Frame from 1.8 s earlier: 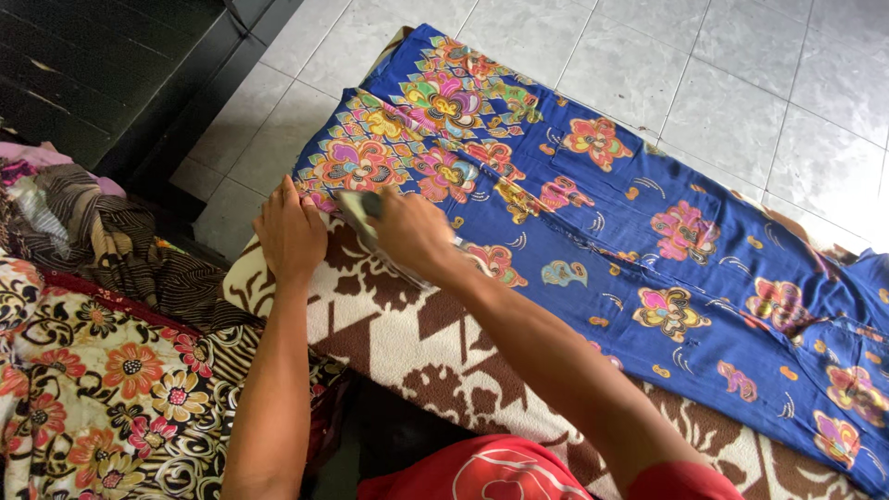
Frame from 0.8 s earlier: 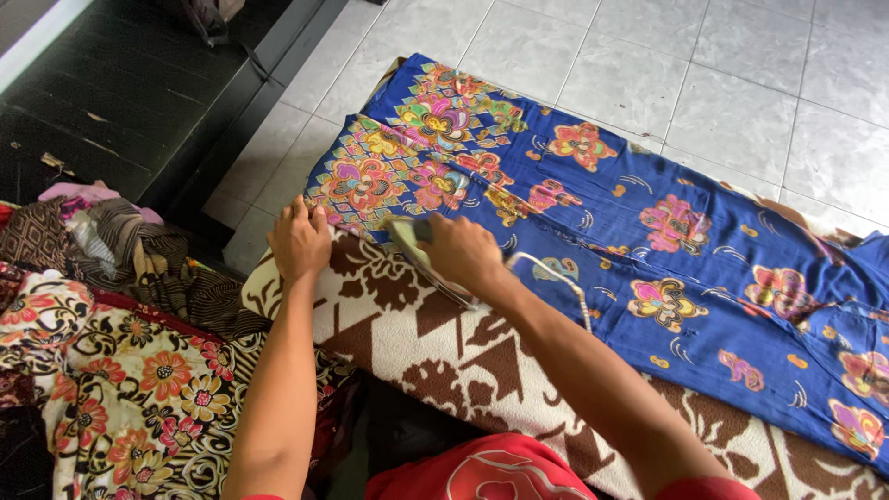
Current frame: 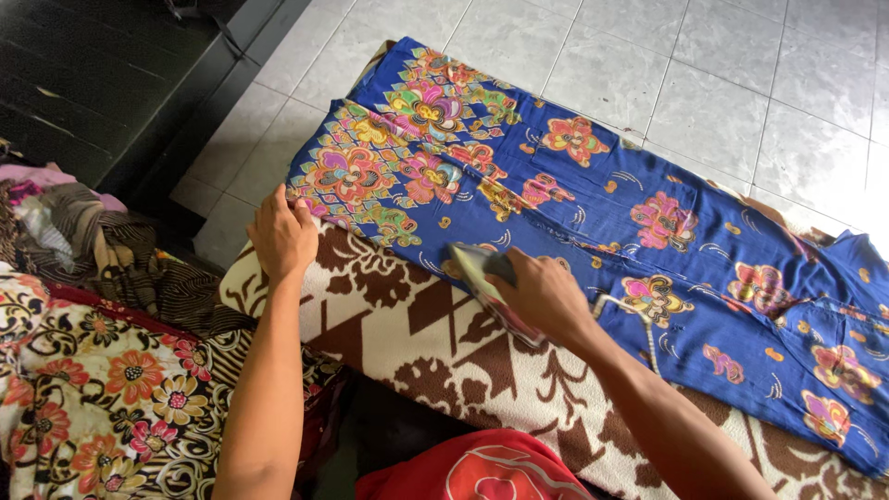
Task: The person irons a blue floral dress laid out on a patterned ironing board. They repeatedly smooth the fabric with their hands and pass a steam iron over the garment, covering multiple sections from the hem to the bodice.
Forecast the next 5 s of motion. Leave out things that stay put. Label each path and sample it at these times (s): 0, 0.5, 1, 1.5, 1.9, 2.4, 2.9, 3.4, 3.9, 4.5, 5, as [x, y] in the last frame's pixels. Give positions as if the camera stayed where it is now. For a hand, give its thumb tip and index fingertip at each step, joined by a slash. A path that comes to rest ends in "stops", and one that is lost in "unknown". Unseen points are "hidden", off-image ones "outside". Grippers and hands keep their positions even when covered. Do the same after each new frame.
corded clothes iron: [497, 287] [355, 220] [338, 201] [420, 254] [515, 297] [462, 270] [335, 202] [349, 204] [437, 249] [504, 287] [369, 221]
right hand: [489, 279]/[502, 270] [341, 203]/[364, 191] [322, 186]/[343, 174] [412, 238]/[432, 227] [508, 285]/[524, 277] [453, 256]/[469, 244] [319, 187]/[340, 173] [338, 189]/[360, 178] [424, 236]/[442, 221] [499, 275]/[514, 267] [357, 206]/[377, 191]

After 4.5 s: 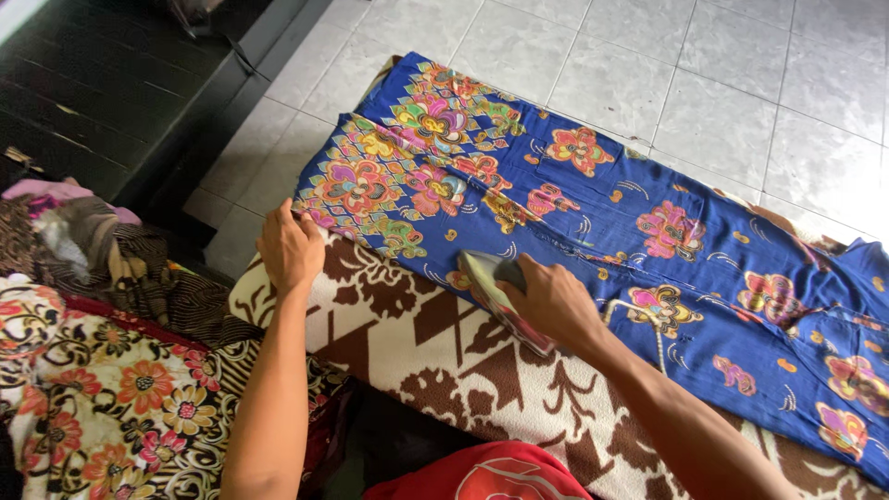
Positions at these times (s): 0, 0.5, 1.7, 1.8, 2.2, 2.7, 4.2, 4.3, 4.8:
corded clothes iron: [506, 296] [371, 232] [485, 287] [504, 295] [491, 290] [358, 226] [522, 253] [512, 246] [384, 190]
right hand: [500, 283]/[515, 275] [359, 217]/[379, 201] [473, 271]/[492, 259] [492, 280]/[511, 268] [483, 280]/[497, 267] [342, 213]/[363, 200] [504, 232]/[525, 217] [496, 226]/[516, 213] [367, 171]/[388, 159]

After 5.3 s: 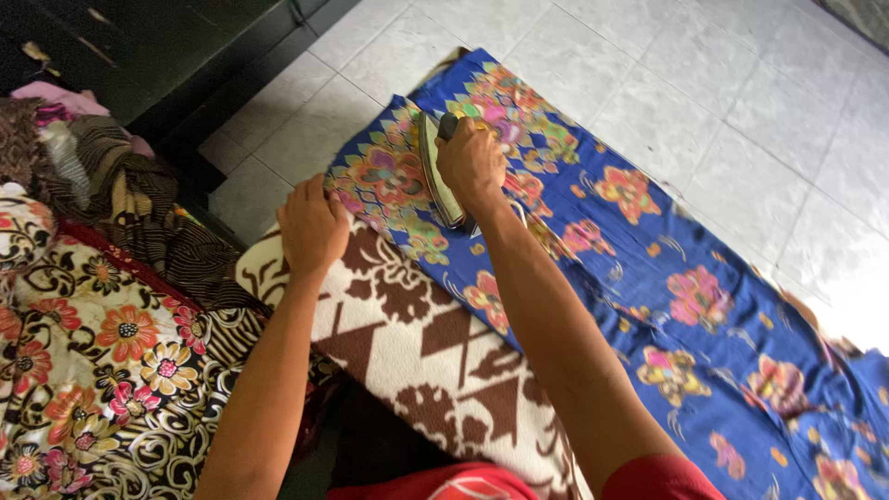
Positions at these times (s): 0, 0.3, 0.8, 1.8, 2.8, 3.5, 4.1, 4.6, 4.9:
corded clothes iron: [447, 169] [499, 218] [605, 316] [508, 212] [640, 346] [625, 330] [513, 231] [579, 303] [658, 365]
left hand: [334, 192]/[318, 172] [334, 190]/[320, 169] [331, 186]/[316, 164] [331, 183]/[318, 161] [331, 185]/[318, 163] [331, 181]/[317, 160] [366, 196]/[329, 155] [467, 254]/[466, 205] [465, 256]/[468, 208]
right hand: [438, 139]/[465, 133] [492, 186]/[514, 186] [603, 289]/[627, 286] [500, 188]/[525, 184] [630, 322]/[651, 317] [619, 313]/[636, 310] [505, 209]/[525, 203] [566, 287]/[590, 278] [653, 352]/[673, 346]

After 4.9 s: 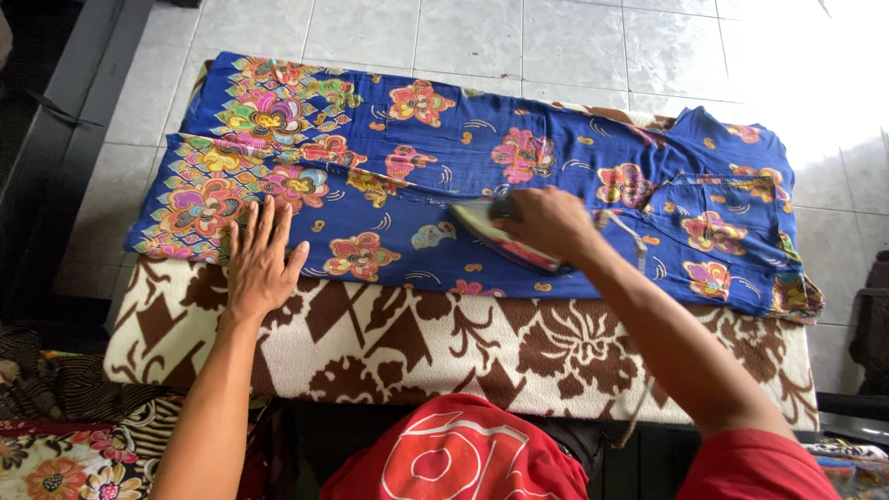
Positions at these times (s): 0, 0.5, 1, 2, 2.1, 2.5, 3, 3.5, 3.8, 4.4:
corded clothes iron: [508, 232] [491, 225] [353, 193] [512, 227] [529, 229] [516, 231] [387, 206] [351, 194] [420, 212] [528, 227]
right hand: [495, 224]/[513, 210] [481, 223]/[497, 208] [331, 187]/[348, 169] [497, 224]/[514, 209] [518, 222]/[532, 208] [505, 226]/[524, 216] [364, 202]/[388, 186] [330, 189]/[348, 170] [401, 211]/[420, 192] [516, 221]/[538, 206]

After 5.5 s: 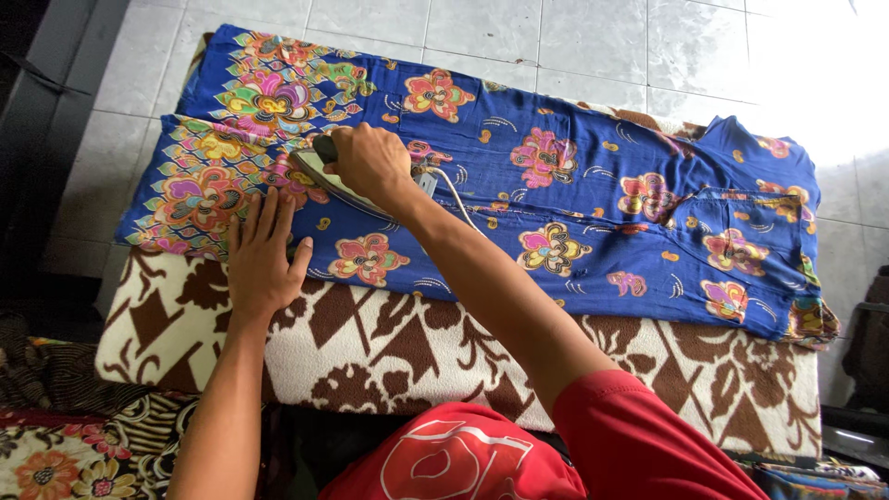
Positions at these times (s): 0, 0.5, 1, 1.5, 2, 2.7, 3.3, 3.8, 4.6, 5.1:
corded clothes iron: [347, 176] [425, 209] [557, 224] [724, 287] [627, 351] [576, 279] [432, 258] [478, 270] [355, 251] [376, 249]
blue floral dress: [486, 189] [486, 189] [486, 189] [506, 195] [502, 184] [501, 192] [489, 181] stops
left hand: [307, 241]/[285, 194] [313, 239]/[292, 194] [315, 236]/[297, 190] [474, 213]/[472, 178] [488, 161]/[480, 148] [366, 219]/[338, 176] [346, 161]/[340, 149] [227, 147]/[204, 120] [205, 167]/[176, 147] [221, 203]/[175, 172]
right hand: [322, 169]/[343, 147] [402, 205]/[420, 186] [546, 214]/[561, 194] [735, 277]/[739, 266] [640, 360]/[649, 343] [564, 272]/[584, 258] [411, 258]/[435, 240] [457, 270]/[483, 254] [332, 256]/[358, 236] [351, 251]/[374, 232]

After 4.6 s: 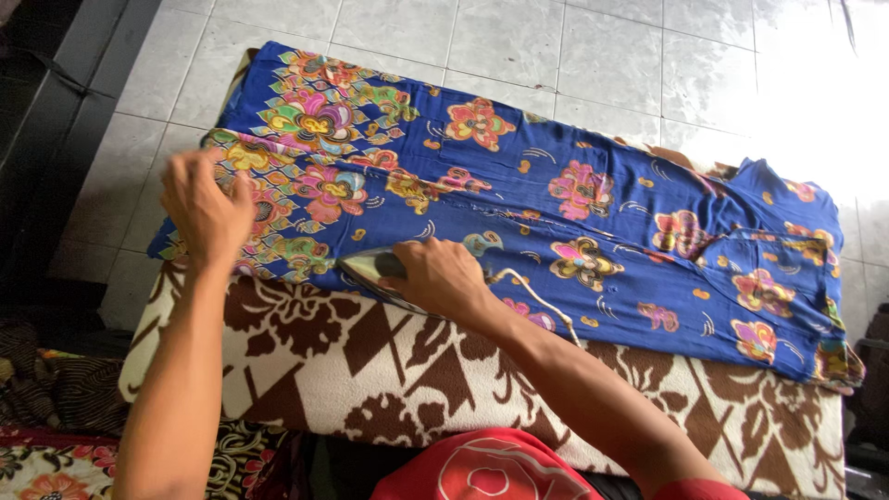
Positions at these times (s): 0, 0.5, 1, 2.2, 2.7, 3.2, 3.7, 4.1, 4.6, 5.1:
corded clothes iron: [397, 278] [418, 276] [611, 311] [445, 271] [518, 255] [614, 282] [629, 299] [534, 297] [404, 281] [474, 293]
left hand: [242, 179]/[215, 158] [258, 218]/[212, 182] [263, 217]/[217, 180] [372, 245]/[348, 202] [376, 250]/[350, 206] [379, 250]/[353, 206] [378, 249]/[351, 204] [373, 245]/[349, 203] [339, 239]/[333, 204] [360, 245]/[336, 205]
right hand: [376, 282]/[400, 261] [394, 277]/[414, 258] [603, 309]/[612, 291] [428, 266]/[442, 251] [502, 240]/[526, 232] [602, 264]/[626, 261] [621, 288]/[644, 286] [520, 289]/[537, 283] [371, 269]/[402, 256] [458, 286]/[481, 279]

